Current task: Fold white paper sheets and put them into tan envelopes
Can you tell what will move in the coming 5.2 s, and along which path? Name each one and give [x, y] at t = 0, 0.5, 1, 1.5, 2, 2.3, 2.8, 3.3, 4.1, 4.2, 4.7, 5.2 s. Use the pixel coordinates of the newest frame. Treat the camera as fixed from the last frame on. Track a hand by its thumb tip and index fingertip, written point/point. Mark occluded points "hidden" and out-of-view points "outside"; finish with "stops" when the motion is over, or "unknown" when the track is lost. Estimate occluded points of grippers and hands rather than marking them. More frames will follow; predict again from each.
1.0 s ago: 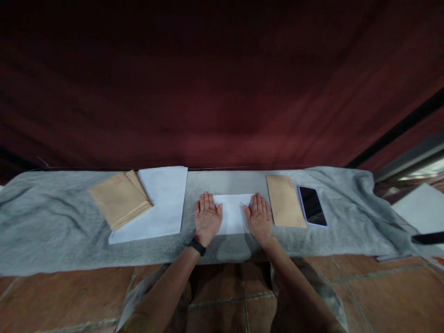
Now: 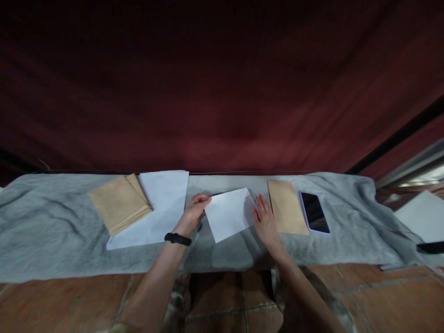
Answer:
folded white paper sheet: [231, 214] [233, 200] [231, 209] [236, 204] [236, 210] stops
right hand: [254, 211]/[255, 197] [253, 220]/[240, 207] [247, 221]/[239, 218] [254, 213]/[252, 215] [253, 215]/[256, 218] [253, 215]/[257, 218] [253, 215]/[258, 210] [237, 213]/[236, 203] [245, 216]/[249, 202] [245, 216]/[251, 203] [248, 217]/[253, 204] [241, 225]/[241, 211]

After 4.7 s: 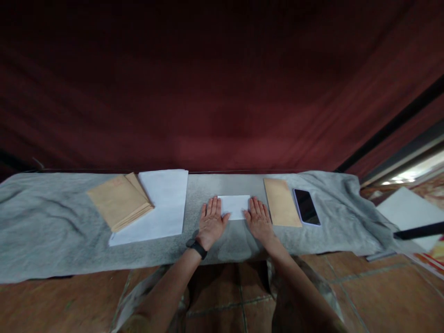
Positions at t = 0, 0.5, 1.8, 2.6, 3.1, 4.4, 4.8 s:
left hand: [227, 214]/[219, 200] [230, 220]/[235, 211] [222, 207]/[220, 194] [239, 213]/[237, 201] [238, 216]/[238, 203] [237, 213]/[229, 199] [234, 214]/[225, 199]
right hand: [246, 212]/[250, 200] [239, 220]/[239, 207] [247, 208]/[250, 195] [251, 211]/[246, 203] [239, 216]/[237, 204] [246, 217]/[249, 203] [247, 223]/[250, 208]

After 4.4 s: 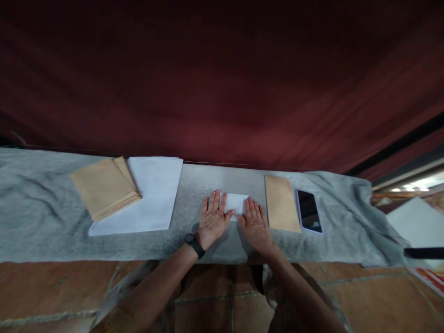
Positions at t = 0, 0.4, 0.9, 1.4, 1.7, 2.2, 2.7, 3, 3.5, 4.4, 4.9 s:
left hand: [232, 211]/[225, 195] [228, 212]/[220, 195] [241, 211]/[244, 199] [239, 209]/[244, 197] [234, 208]/[236, 194] [230, 205]/[218, 190] [227, 205]/[216, 190] [227, 205]/[216, 190] [219, 205]/[209, 189] [246, 217]/[248, 203] [245, 214]/[249, 203]
right hand: [241, 216]/[246, 201] [241, 223]/[246, 207] [241, 226]/[241, 211] [241, 208]/[239, 198] [237, 212]/[240, 199] [240, 209]/[246, 196] [234, 223]/[239, 205] [238, 229]/[244, 211] [243, 233]/[248, 214] [242, 238]/[245, 218] [241, 241]/[244, 221]

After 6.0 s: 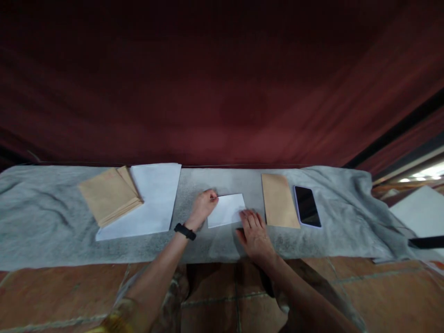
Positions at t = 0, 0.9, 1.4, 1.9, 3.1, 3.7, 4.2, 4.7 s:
left hand: [216, 200]/[217, 201] [220, 206]/[222, 198] [219, 203]/[224, 196] [237, 220]/[237, 203] [224, 214]/[214, 198] [223, 214]/[211, 199] [225, 216]/[226, 201] [235, 225]/[229, 205]
right hand: [239, 229]/[239, 214] [250, 204]/[250, 202] [246, 217]/[243, 210] [235, 213]/[234, 201] [234, 218]/[241, 201] [227, 216]/[232, 200] [229, 219]/[228, 203] [232, 220]/[228, 205]

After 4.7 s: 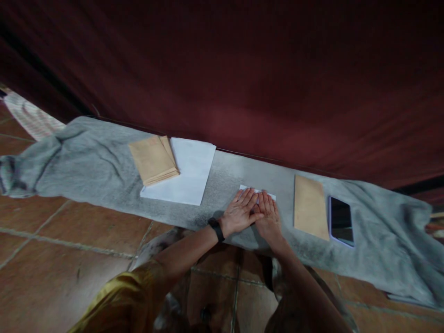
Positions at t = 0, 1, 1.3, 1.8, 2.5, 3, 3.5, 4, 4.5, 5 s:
left hand: [263, 217]/[258, 196] [255, 208]/[251, 192] [252, 203]/[245, 187] [258, 206]/[256, 189] [257, 211]/[262, 196] [253, 208]/[254, 193] [250, 204]/[242, 187] [256, 214]/[263, 195] [247, 208]/[253, 193] [247, 207]/[248, 190]
right hand: [258, 211]/[256, 196] [263, 212]/[271, 197] [264, 211]/[272, 197] [265, 211]/[272, 196] [254, 209]/[257, 193] [257, 211]/[260, 197] [264, 211]/[274, 197] [255, 205]/[257, 191] [252, 207]/[254, 195] [251, 209]/[257, 196]

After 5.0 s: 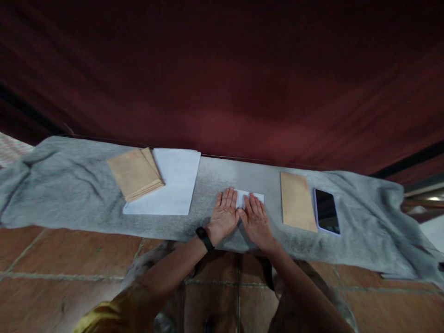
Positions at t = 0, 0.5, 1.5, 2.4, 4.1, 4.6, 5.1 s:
tan envelope: [133, 173] [133, 173] [133, 173] [133, 173] [118, 172] [187, 166] [233, 183]
left hand: [237, 210]/[236, 193] [240, 211]/[236, 195] [237, 216]/[245, 209] [235, 191]/[234, 186] [126, 185]/[105, 182] [203, 188]/[198, 186] [248, 206]/[249, 200]
right hand: [241, 212]/[245, 198] [246, 212]/[251, 197] [250, 218]/[251, 199] [261, 201]/[261, 204] [241, 213]/[244, 197] [244, 206]/[244, 194] [255, 197]/[251, 198]

